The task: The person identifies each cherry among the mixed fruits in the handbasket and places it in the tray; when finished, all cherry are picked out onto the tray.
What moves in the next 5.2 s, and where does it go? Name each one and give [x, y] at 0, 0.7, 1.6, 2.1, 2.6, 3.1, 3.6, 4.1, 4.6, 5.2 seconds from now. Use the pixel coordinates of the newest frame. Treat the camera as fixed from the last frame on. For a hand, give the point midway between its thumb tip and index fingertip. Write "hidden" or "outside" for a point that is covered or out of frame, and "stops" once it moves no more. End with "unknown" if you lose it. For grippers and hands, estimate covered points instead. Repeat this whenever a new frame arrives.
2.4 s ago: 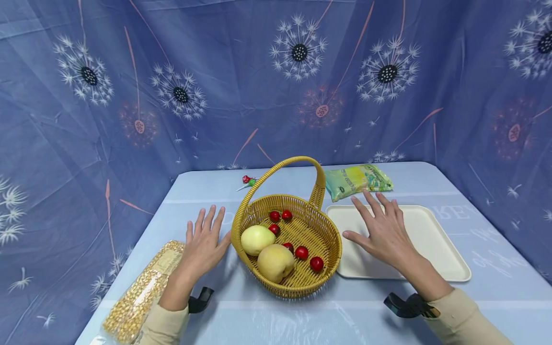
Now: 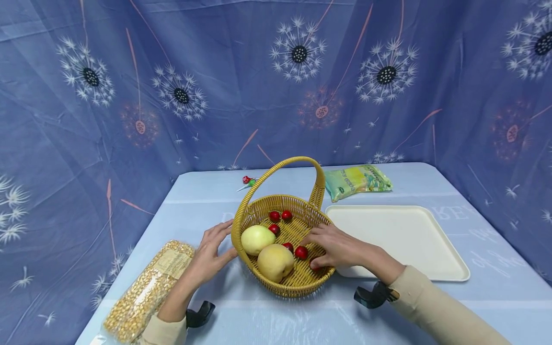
red cherry: [315, 265] [315, 265] [315, 260] [314, 257] [313, 246] [327, 229] [347, 217] [355, 221] [361, 226] [362, 230]
right hand: [307, 260] [310, 267] [314, 273] [313, 269] [309, 253] [322, 234] [344, 219] [353, 221] [359, 226] [360, 230]

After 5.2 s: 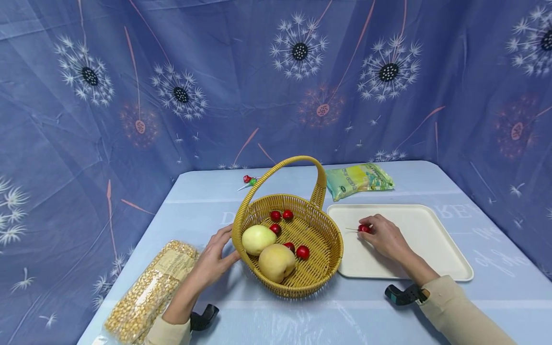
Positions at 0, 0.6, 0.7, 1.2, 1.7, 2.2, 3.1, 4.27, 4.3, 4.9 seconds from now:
red cherry: [303, 253] [303, 253] [303, 253] [303, 253] [303, 253] [303, 253] [303, 253] [302, 252] [302, 252] [308, 238]
right hand: [362, 230] [362, 223] [360, 220] [338, 215] [312, 224] [300, 234] [298, 249] [301, 258] [300, 257] [304, 244]

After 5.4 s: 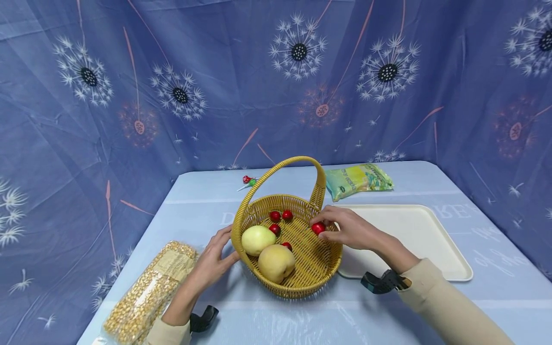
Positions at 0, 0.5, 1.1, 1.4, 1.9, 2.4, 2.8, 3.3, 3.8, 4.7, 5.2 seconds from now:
red cherry: [319, 228] [340, 220] [365, 222] [373, 227] [377, 233] stops
right hand: [315, 233] [338, 223] [365, 223] [373, 228] [376, 234] [375, 236] [376, 235] [370, 228] [348, 222] [305, 223] [291, 222]

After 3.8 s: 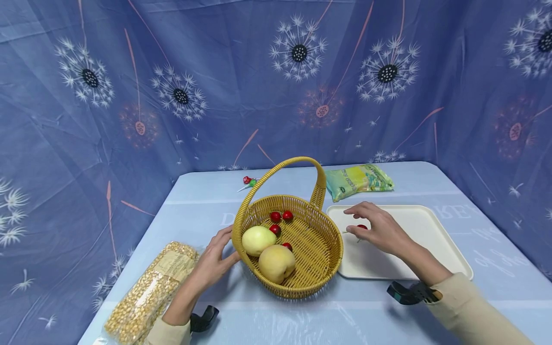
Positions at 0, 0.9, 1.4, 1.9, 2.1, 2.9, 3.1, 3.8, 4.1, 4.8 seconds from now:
red cherry: [286, 246] [286, 246] [286, 246] [286, 246] [286, 246] [286, 246] [286, 246] [286, 246] [286, 243] [296, 218]
right hand: [348, 222] [306, 223] [291, 222] [284, 222] [284, 222] [280, 238] [282, 244] [285, 252] [285, 247] [294, 221]

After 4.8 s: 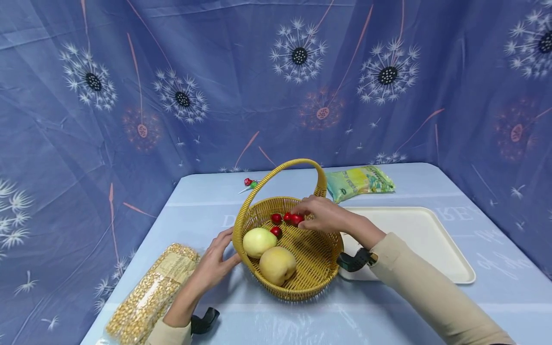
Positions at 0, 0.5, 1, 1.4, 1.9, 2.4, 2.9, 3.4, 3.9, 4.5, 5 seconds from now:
red cherry: [297, 219] [320, 212] [350, 217] [375, 222] [391, 232] [389, 236] stops
right hand: [295, 222] [319, 215] [351, 218] [376, 224] [392, 234] [391, 239] [391, 233] [368, 222] [334, 217] [301, 216] [281, 213]

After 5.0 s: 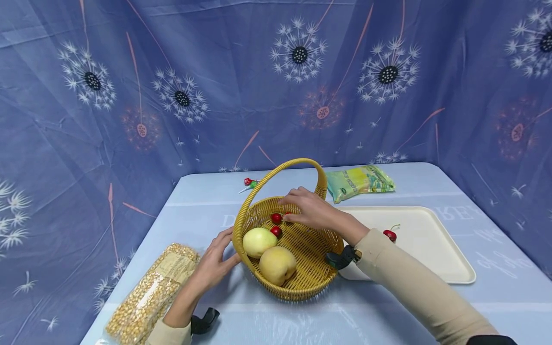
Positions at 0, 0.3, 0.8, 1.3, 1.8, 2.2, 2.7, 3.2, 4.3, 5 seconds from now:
red cherry: [276, 232] [276, 232] [276, 232] [276, 232] [279, 236] [280, 236] [282, 225] [297, 217] [358, 213] [373, 219]
right hand: [281, 213] [274, 213] [272, 225] [275, 234] [278, 240] [280, 240] [280, 230] [294, 221] [359, 216] [372, 221]

